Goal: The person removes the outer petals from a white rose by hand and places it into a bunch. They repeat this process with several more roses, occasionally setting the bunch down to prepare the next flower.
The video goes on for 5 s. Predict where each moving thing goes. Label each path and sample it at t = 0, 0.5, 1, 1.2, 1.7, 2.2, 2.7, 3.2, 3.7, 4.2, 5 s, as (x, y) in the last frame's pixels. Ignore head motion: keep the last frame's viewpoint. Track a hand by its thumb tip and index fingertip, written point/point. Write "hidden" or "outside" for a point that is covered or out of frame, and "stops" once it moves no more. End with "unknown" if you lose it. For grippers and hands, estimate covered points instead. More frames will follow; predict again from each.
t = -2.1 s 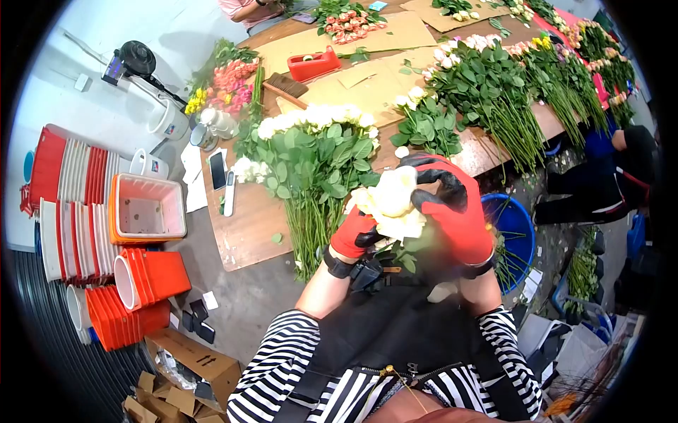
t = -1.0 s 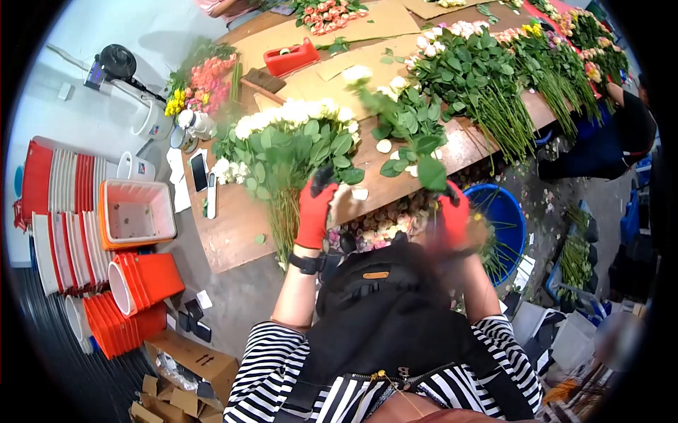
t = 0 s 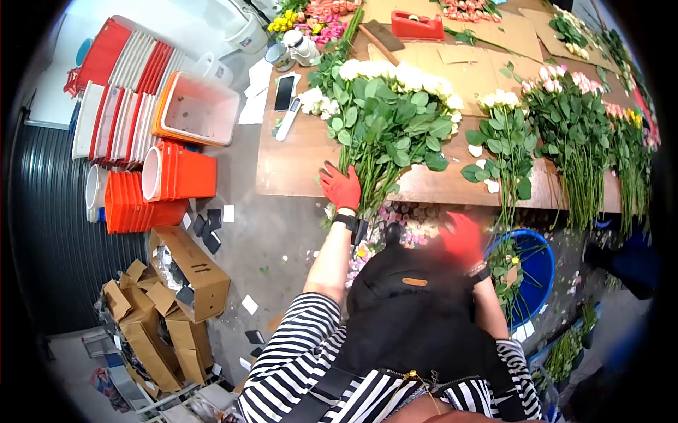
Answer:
white rose with leafy stem: (366, 111) (351, 94) (334, 98) (369, 69) (506, 113) (457, 168) (429, 171) (460, 197) (490, 216) (478, 196) (486, 198)
left hand: (352, 169)/(328, 163) (348, 179)/(336, 166) (348, 181)/(336, 169) (367, 199)/(356, 183) (417, 218)/(415, 187) (457, 215)/(469, 194) (442, 215)/(447, 190) (466, 243)/(469, 210) (470, 251)/(471, 214) (462, 239)/(465, 214) (474, 242)/(477, 215)
right hand: (442, 230)/(449, 213) (413, 248)/(421, 232) (418, 243)/(424, 226) (426, 222)/(432, 200) (478, 192)/(486, 177) (454, 251)/(473, 223) (486, 232)/(501, 219) (487, 266)/(527, 238) (513, 263)/(532, 241) (535, 278)/(559, 251) (545, 253)/(567, 230)

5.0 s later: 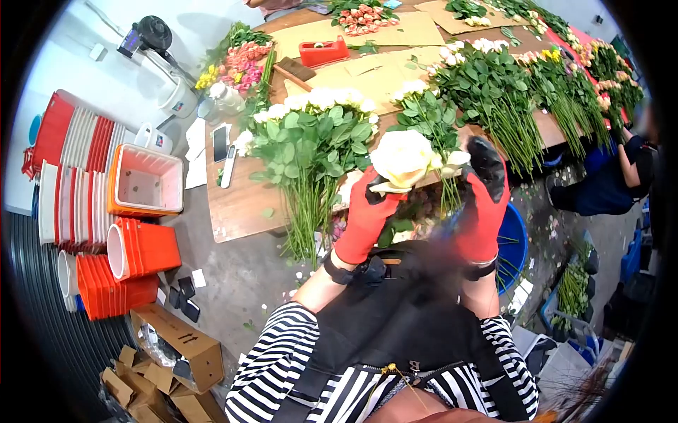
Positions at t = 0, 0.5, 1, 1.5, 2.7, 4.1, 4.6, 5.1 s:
white rose with leafy stem: (404, 162) (413, 161) (427, 149) (428, 146) (413, 153) (402, 139) (416, 146) (412, 149)
left hand: (401, 195)/(397, 175) (402, 187)/(384, 174) (416, 177)/(393, 157) (427, 183)/(407, 156) (405, 193)/(392, 164) (398, 171)/(391, 164) (414, 182)/(395, 161) (392, 183)/(378, 155)
right hand: (469, 175)/(480, 148) (421, 190)/(446, 164) (453, 175)/(458, 159) (431, 177)/(457, 151) (449, 176)/(458, 156) (455, 194)/(457, 169) (436, 176)/(451, 152) (452, 181)/(463, 143)

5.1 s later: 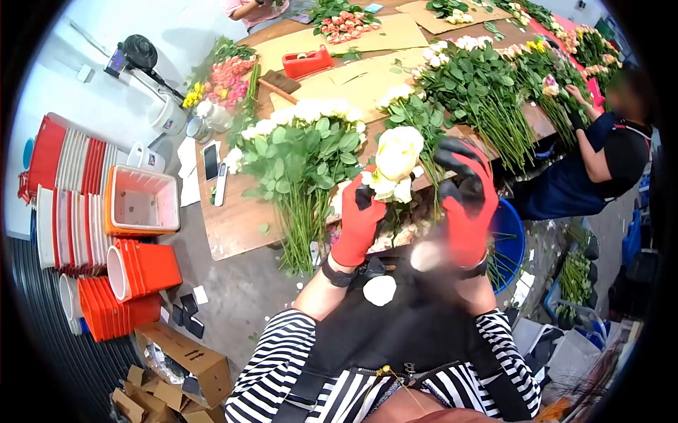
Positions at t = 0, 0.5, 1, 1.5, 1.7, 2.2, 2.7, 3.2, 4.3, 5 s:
white rose with leafy stem: (397, 161) (395, 164) (391, 168) (395, 176) (393, 177) (392, 185) (396, 183) (393, 175) (397, 174) (396, 180)
left hand: (379, 197)/(364, 169) (385, 201)/(369, 181) (384, 200)/(370, 176) (384, 208)/(375, 181) (384, 205)/(376, 179) (382, 205)/(383, 183) (385, 204)/(391, 183) (383, 200)/(386, 182) (389, 205)/(382, 179) (386, 208)/(382, 185)
right hand: (437, 196)/(446, 157) (419, 187)/(436, 160) (475, 205)/(463, 190) (420, 199)/(421, 165) (417, 201)/(422, 170) (448, 180)/(446, 155) (427, 183)/(426, 164) (416, 207)/(431, 177) (426, 193)/(442, 172) (424, 200)/(432, 174)

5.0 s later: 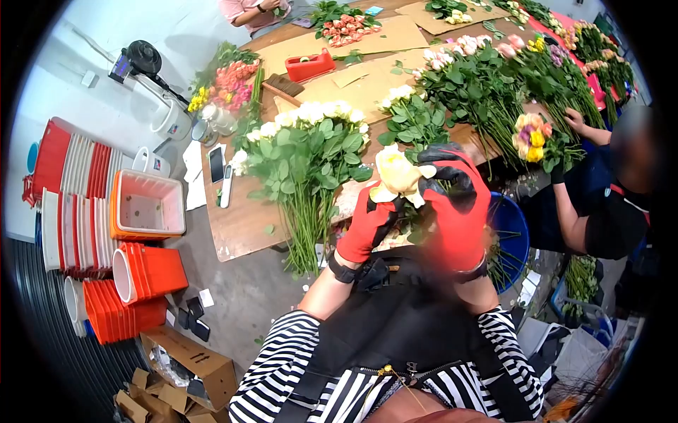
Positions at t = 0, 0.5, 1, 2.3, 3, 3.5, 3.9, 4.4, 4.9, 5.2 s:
white rose with leafy stem: (397, 174) (319, 165) (417, 112) (405, 119) hidden hidden hidden hidden hidden hidden
white rose with leafy stem: hidden hidden hidden (333, 124) (385, 119) (360, 165) (329, 165) (324, 162) (329, 153) (377, 182)
left hand: (388, 202)/(384, 181) (284, 155)/(294, 138) (321, 193)/(310, 180) (336, 215)/(322, 205) (338, 194)/(334, 184) (356, 190)/(344, 170) (328, 182)/(328, 165) (324, 175)/(318, 160) (336, 178)/(332, 156) (375, 208)/(376, 188)
right hand: (423, 190)/(430, 165) (404, 239)/(403, 204) (450, 182)/(457, 167) (334, 184)/(333, 172) (396, 189)/(407, 170) (399, 229)/(402, 197) (409, 209)/(409, 195) (385, 225)/(388, 206) (401, 234)/(404, 190) (407, 206)/(416, 171)

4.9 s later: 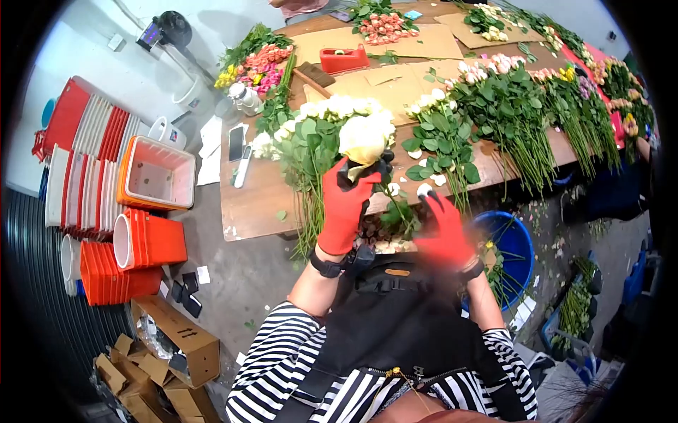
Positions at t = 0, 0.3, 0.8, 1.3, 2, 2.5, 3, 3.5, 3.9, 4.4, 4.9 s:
white rose with leafy stem: (366, 148) (406, 185) (417, 190) (414, 188) (418, 182) (422, 186) (422, 183) (427, 187) (422, 182) (422, 182) (365, 159)
left hand: (369, 174)/(367, 152) (402, 211)/(405, 191) (402, 223)/(400, 196) (417, 213)/(397, 185) (414, 214)/(394, 187) (416, 204)/(407, 187) (418, 208)/(409, 189) (419, 201)/(408, 189) (417, 204)/(405, 188) (414, 205)/(399, 188) (365, 176)/(347, 155)
right hand: (418, 240)/(428, 197) (438, 213)/(454, 180) (467, 200)/(467, 182) (436, 211)/(453, 183) (452, 198)/(460, 173) (458, 205)/(466, 175) (444, 204)/(454, 181) (458, 216)/(465, 183) (434, 209)/(448, 189) (432, 211)/(450, 192) (462, 222)/(457, 203)

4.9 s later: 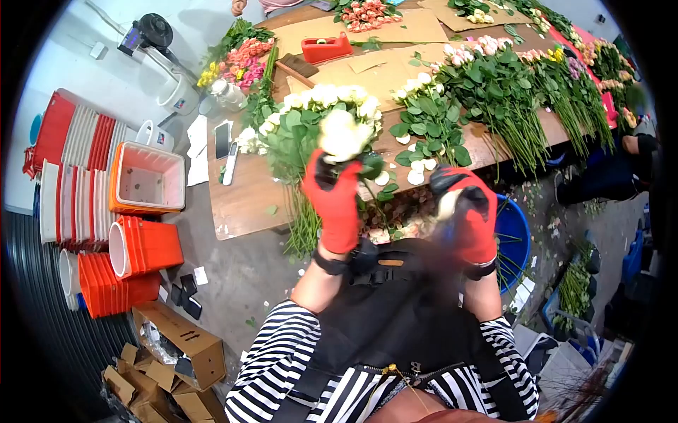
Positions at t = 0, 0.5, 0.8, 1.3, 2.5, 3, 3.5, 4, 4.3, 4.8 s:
white rose with leafy stem: (350, 146) (363, 124) (443, 103) (437, 108) (437, 108) hidden hidden hidden hidden hidden
white rose with leafy stem: hidden hidden hidden hidden (353, 130) (430, 99) (400, 137) (408, 163) (421, 175) (418, 173)
left hand: (350, 163)/(330, 143) (323, 143)/(321, 128) (367, 182)/(360, 169) (400, 165)/(387, 142) (344, 190)/(337, 179) (346, 184)/(340, 161) (402, 174)/(392, 145) (398, 194)/(396, 171) (411, 212)/(402, 182) (415, 207)/(407, 180)
right hand: (454, 206)/(449, 186) (441, 206)/(439, 189) (468, 170)/(473, 160) (427, 166)/(430, 146) (372, 189)/(372, 180) (401, 157)/(392, 147) (416, 212)/(413, 197) (447, 204)/(469, 161) (437, 202)/(452, 177) (449, 209)/(465, 178)

